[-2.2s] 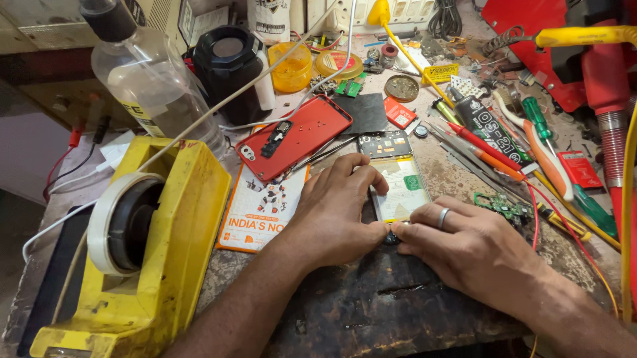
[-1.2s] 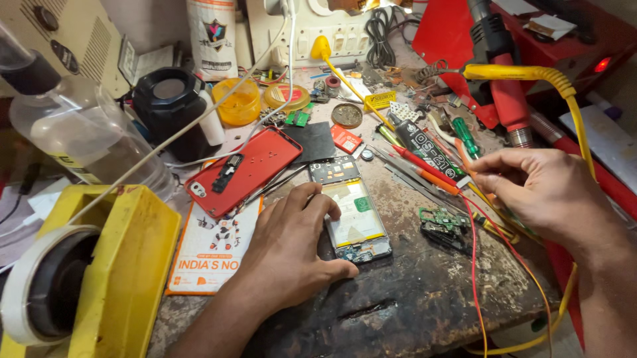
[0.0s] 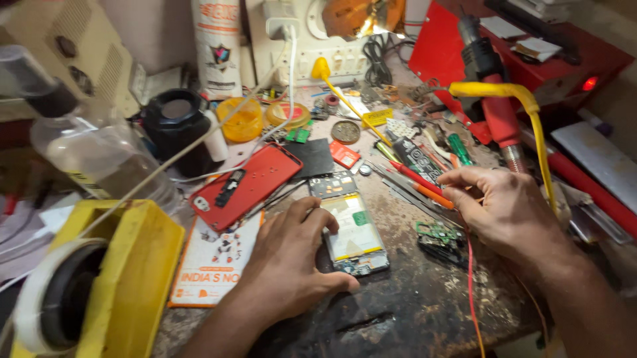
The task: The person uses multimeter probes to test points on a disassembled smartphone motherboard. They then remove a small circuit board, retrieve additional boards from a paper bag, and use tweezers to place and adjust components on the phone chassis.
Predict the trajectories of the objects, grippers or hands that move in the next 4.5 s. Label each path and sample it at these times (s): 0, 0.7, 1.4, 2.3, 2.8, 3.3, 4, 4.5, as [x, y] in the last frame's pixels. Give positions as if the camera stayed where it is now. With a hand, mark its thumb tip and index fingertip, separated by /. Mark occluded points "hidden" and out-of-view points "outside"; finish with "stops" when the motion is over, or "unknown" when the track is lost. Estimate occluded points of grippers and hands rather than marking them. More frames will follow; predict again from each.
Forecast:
disassembled smartphone: [347, 223] [352, 236] [346, 223] [355, 217] [363, 221] stops
black tweezers: [281, 194] [265, 202] [364, 128] [398, 208] [406, 215] [406, 217] [398, 222] [403, 217]
left hand: [355, 289]/[336, 220] [354, 293]/[329, 220] [348, 285]/[333, 226] [342, 271]/[345, 230] [334, 265]/[352, 227] [338, 265]/[352, 227] [346, 256]/[353, 226] [344, 256]/[354, 225]
right hand: [447, 192]/[444, 178] [294, 193]/[286, 186] [358, 159]/[359, 151] [372, 229]/[371, 220] [383, 238]/[383, 225] [382, 239]/[381, 230] stops

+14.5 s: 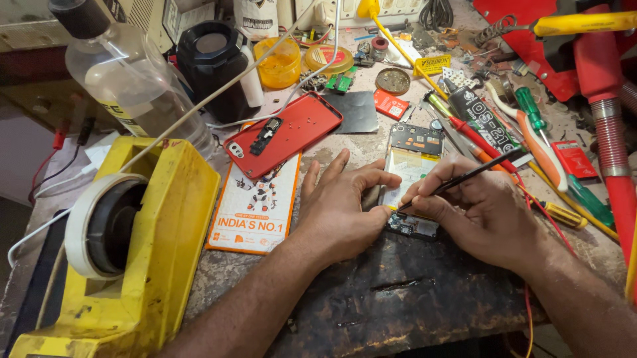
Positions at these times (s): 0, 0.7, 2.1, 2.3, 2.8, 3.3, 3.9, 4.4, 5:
disassembled smartphone: [412, 179] [411, 179] [412, 179] [414, 182] [409, 180] [412, 157] [366, 120] [410, 213] [401, 230]
black tweezers: [456, 181] [447, 219] [443, 234] [479, 205] [458, 234] [491, 267] [484, 171] [523, 140] [527, 154]
left hand: [386, 213]/[396, 183] [386, 219]/[397, 180] [391, 222]/[397, 182] [386, 210]/[400, 173] [400, 199]/[385, 160] [423, 194]/[394, 142] [410, 173]/[383, 136] [428, 189]/[429, 183] [425, 182]/[434, 181]
right hand: [420, 204]/[424, 192] [432, 226]/[418, 212] [432, 241]/[401, 205] [452, 211]/[457, 186] [426, 242]/[447, 194] [451, 233]/[473, 206] [443, 176]/[430, 173] [472, 155]/[452, 149] [480, 163]/[445, 167]

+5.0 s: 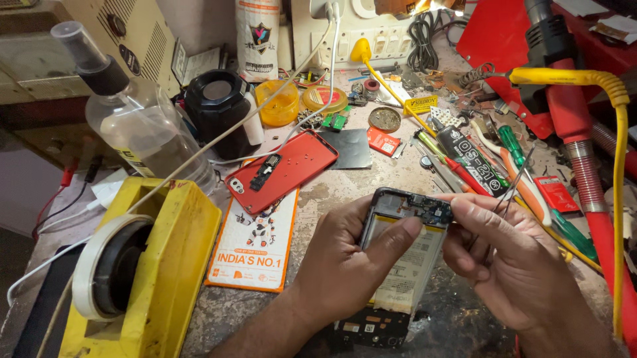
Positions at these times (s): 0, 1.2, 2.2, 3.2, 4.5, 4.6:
disassembled smartphone: [396, 268] [391, 281] [386, 285] [386, 283] [378, 286] [378, 286]
black tweezers: [509, 197] [503, 210] [479, 201] [475, 206] [452, 198] [455, 199]
left hand: [416, 225]/[424, 222] [413, 224]/[411, 233] [412, 233]/[402, 232] [404, 223]/[397, 223] [397, 228]/[389, 227] [399, 227]/[391, 226]
right hand: [467, 204]/[435, 207] [445, 228]/[427, 214] [435, 227]/[421, 219] [426, 224]/[412, 218] [414, 225]/[406, 228] [415, 225]/[405, 229]

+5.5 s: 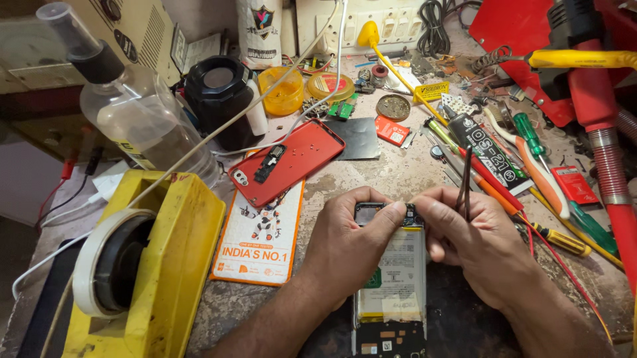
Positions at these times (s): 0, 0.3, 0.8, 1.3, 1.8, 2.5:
black tweezers: [465, 187] [470, 186] [471, 190] [476, 193] [471, 193] [456, 184]
left hand: [401, 208]/[394, 217] [390, 199]/[397, 215] [403, 219]/[395, 210] [399, 232]/[393, 217] [401, 229]/[396, 220] [399, 219]/[400, 212]
right hand: [421, 210]/[413, 216] [423, 206]/[415, 210] [429, 218]/[414, 205] [424, 230]/[415, 210] [423, 232]/[415, 212] [430, 205]/[420, 193]

